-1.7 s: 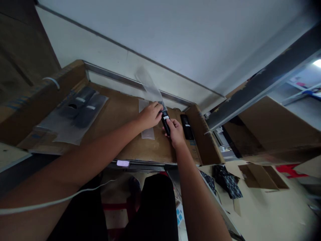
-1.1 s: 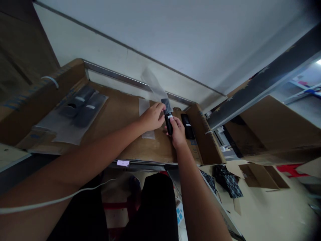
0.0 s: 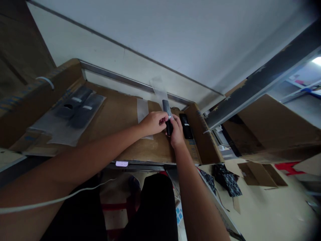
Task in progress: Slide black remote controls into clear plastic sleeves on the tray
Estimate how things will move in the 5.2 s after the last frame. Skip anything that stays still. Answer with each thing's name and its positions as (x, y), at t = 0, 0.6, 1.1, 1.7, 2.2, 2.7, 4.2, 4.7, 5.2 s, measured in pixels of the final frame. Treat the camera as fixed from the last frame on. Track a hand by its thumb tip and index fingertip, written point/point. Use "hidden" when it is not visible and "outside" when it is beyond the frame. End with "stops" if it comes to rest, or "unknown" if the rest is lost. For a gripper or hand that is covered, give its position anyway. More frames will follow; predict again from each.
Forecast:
black remote control with white label: (168, 117) (167, 113) (165, 123) (164, 131) (164, 125) stops
clear plastic sleeve: (162, 98) (162, 103) (155, 110) (159, 118) (164, 124) stops
left hand: (164, 123)/(165, 123) (170, 128)/(172, 132) (167, 124)/(167, 122) (164, 134)/(164, 132) (170, 148)/(170, 146) (130, 168)/(133, 163) (117, 158)/(120, 153) (124, 151)/(126, 147) (118, 154)/(119, 149)
right hand: (171, 118)/(170, 116) (174, 117)/(172, 124) (174, 125)/(171, 123) (168, 137)/(171, 132) (166, 139)/(170, 137) (171, 135)/(171, 139) stops

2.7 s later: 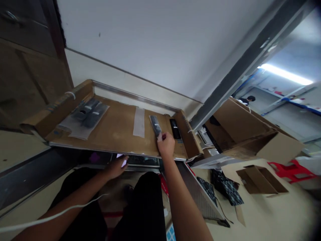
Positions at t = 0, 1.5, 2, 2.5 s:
left hand: (128, 164)/(130, 161) (116, 158)/(119, 154) (122, 151)/(125, 148) (117, 155)/(118, 151)

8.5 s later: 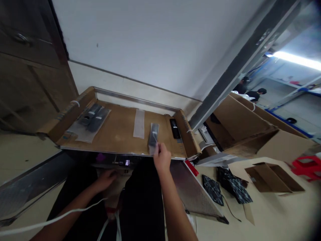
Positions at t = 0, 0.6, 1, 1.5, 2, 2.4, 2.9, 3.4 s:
black remote control with white label: (153, 135) (154, 174) (144, 192) (137, 190) (119, 181) (119, 185) (116, 191) (114, 122)
clear plastic sleeve: (153, 139) (156, 184) (147, 201) (140, 198) (121, 186) (121, 194) (115, 198) (111, 128)
right hand: (158, 145)/(156, 145) (156, 194)/(160, 188) (151, 210)/(150, 205) (148, 216)/(147, 206) (142, 209)/(138, 205) (123, 212)/(121, 215) (120, 217)/(116, 224) (160, 144)/(158, 145)

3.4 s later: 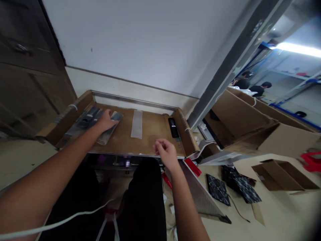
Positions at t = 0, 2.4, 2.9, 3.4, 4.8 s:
black remote control with white label: (174, 128) (163, 125) (162, 125) (163, 125) (153, 143)
right hand: (156, 144)/(155, 144) (163, 129)/(165, 126) (163, 129)/(165, 126) (162, 129)/(164, 127) (158, 144)/(156, 143)

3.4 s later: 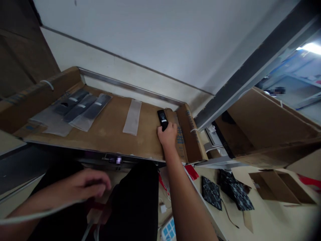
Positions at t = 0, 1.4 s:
black remote control with white label: (164, 122) (147, 145)
left hand: (107, 178)/(105, 182) (130, 129)/(132, 130)
right hand: (162, 127)/(165, 124) (154, 146)/(153, 143)

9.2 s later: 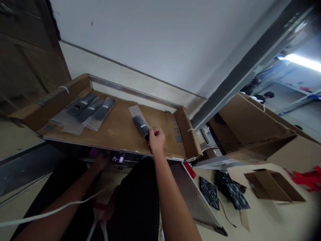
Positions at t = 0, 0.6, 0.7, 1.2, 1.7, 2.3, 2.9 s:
black remote control with white label: (142, 127) (139, 126) (137, 125) (137, 123) (136, 120) (134, 119) (133, 123)
clear plastic sleeve: (139, 120) (137, 118) (136, 118) (137, 118) (135, 118) (134, 120) (134, 126)
left hand: (112, 154)/(112, 155) (133, 140)/(132, 132) (139, 139)/(137, 127) (136, 135)/(136, 134) (135, 134)/(136, 134) (136, 137)/(139, 138) (127, 124)/(127, 123)
right hand: (151, 128)/(152, 133) (144, 132)/(146, 131) (142, 133)/(144, 131) (139, 136)/(142, 132) (140, 132)/(142, 131) (141, 134)/(142, 131) (139, 141)/(138, 141)

